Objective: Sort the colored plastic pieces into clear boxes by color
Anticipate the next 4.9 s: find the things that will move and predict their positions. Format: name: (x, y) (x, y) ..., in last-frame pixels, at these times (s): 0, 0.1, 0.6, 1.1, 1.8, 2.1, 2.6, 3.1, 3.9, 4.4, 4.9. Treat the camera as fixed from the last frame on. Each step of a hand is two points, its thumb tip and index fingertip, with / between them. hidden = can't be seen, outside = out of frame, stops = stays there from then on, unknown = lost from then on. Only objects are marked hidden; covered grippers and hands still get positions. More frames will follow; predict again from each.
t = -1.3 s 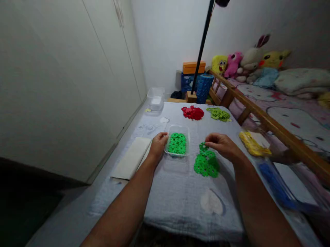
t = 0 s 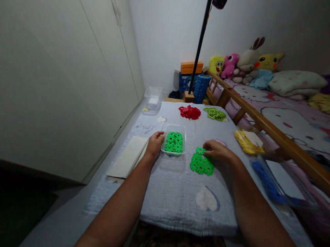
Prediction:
green snowflake piece: (200, 151) (200, 151) (191, 138) (176, 140) hidden hidden hidden hidden hidden hidden hidden
green snowflake piece: hidden hidden (207, 153) (206, 153) (206, 153) (204, 145) (169, 142) hidden hidden hidden hidden
green snowflake piece: hidden hidden hidden hidden hidden hidden hidden (209, 161) (209, 161) (209, 154) (180, 146)
right hand: (205, 154)/(203, 152) (202, 153)/(201, 151) (194, 138)/(194, 138) (176, 138)/(173, 137) (206, 155)/(206, 153) (205, 143)/(207, 144) (172, 142)/(169, 141) (198, 142)/(196, 141) (206, 156)/(207, 155) (207, 148)/(209, 147) (181, 142)/(181, 141)

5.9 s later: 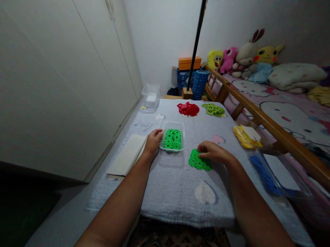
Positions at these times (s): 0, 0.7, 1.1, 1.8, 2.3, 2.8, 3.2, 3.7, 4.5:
green snowflake piece: (199, 153) (187, 135) (177, 137) hidden hidden hidden hidden hidden hidden
green snowflake piece: hidden (207, 156) (207, 155) (207, 155) (194, 135) (175, 134) hidden hidden hidden
right hand: (200, 156)/(198, 154) (190, 134)/(190, 134) (179, 135)/(176, 136) (210, 157)/(209, 154) (196, 133)/(196, 134) (178, 129)/(176, 130) (193, 132)/(190, 131) (197, 152)/(195, 150) (197, 152)/(196, 152)

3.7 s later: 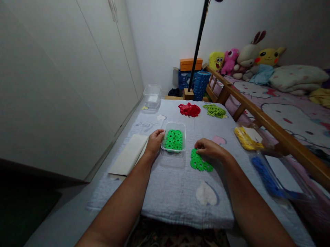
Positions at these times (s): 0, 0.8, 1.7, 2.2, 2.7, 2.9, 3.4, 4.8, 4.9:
bunch of green snowflake pieces: (200, 162) (200, 162) (195, 160) (197, 143) (199, 144) (196, 143) (193, 146) stops
right hand: (198, 152)/(196, 151) (198, 153)/(197, 153) (189, 166)/(189, 155) (191, 143)/(193, 136) (199, 144)/(198, 140) (191, 136)/(191, 130) (176, 132)/(177, 129) (176, 134)/(175, 131) (175, 133)/(174, 131)

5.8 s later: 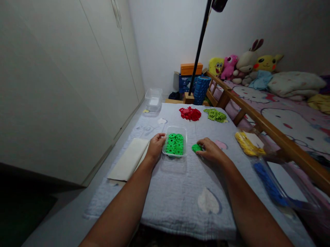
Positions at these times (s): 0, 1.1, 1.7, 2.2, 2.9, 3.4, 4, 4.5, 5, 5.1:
bunch of green snowflake pieces: (197, 148) (197, 150) (198, 148) (197, 148) (196, 148) (198, 147) (198, 148) (198, 149) (197, 144) (192, 141)
right hand: (197, 151)/(196, 147) (184, 139)/(184, 131) (198, 152)/(196, 147) (178, 142)/(178, 137) (195, 146)/(194, 142) (198, 151)/(198, 145) (180, 148)/(179, 140) (200, 149)/(197, 143) (196, 147)/(196, 142) (190, 145)/(190, 140)

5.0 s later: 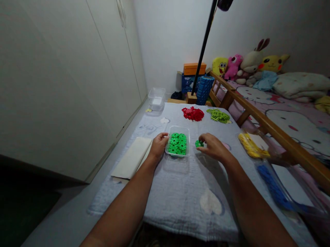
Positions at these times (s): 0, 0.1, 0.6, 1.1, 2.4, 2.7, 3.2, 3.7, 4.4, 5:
clear plastic lid: hidden hidden hidden hidden (157, 127) (158, 124) (182, 120) (183, 132) (177, 139) (177, 139)
bunch of green snowflake pieces: (199, 144) (194, 141) (178, 144) hidden hidden hidden hidden hidden hidden hidden
left hand: (171, 137)/(169, 136) (171, 137)/(169, 136) (171, 137)/(169, 135) (168, 134)/(168, 135) (159, 138)/(160, 138) (159, 135)/(159, 135) (173, 132)/(169, 136) (174, 141)/(170, 139) (165, 146)/(165, 147) (167, 148)/(165, 154)
right hand: (198, 148)/(198, 143) (192, 146)/(193, 140) (176, 151)/(176, 143) (193, 142)/(193, 140) (196, 145)/(194, 144) (197, 144)/(195, 143) (200, 139)/(197, 139) (194, 142)/(198, 149) (188, 147)/(194, 155) (187, 147)/(193, 156)

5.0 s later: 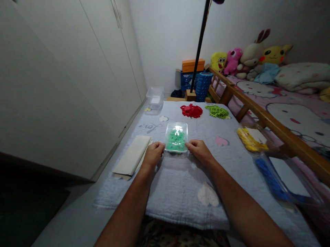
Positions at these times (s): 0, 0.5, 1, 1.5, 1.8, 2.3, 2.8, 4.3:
clear plastic box: (176, 139) (177, 139) (177, 132) (175, 123) (174, 122) (171, 120) stops
clear plastic lid: (176, 137) (177, 136) (177, 130) (175, 120) (174, 119) (171, 116) stops
bunch of lime green pieces: (218, 112) (218, 112) (218, 112) (218, 112) (218, 112) (218, 112) (215, 112) (197, 133)
left hand: (165, 144)/(163, 151) (167, 144)/(162, 152) (168, 136)/(166, 142) (166, 124)/(167, 130) (166, 123)/(167, 129) (163, 122)/(165, 127) unknown
right hand: (185, 144)/(190, 151) (185, 142)/(190, 150) (185, 134)/(190, 141) (182, 123)/(186, 129) (183, 121)/(186, 127) (212, 113)/(217, 111) (213, 109)/(224, 106) (195, 135)/(197, 134)

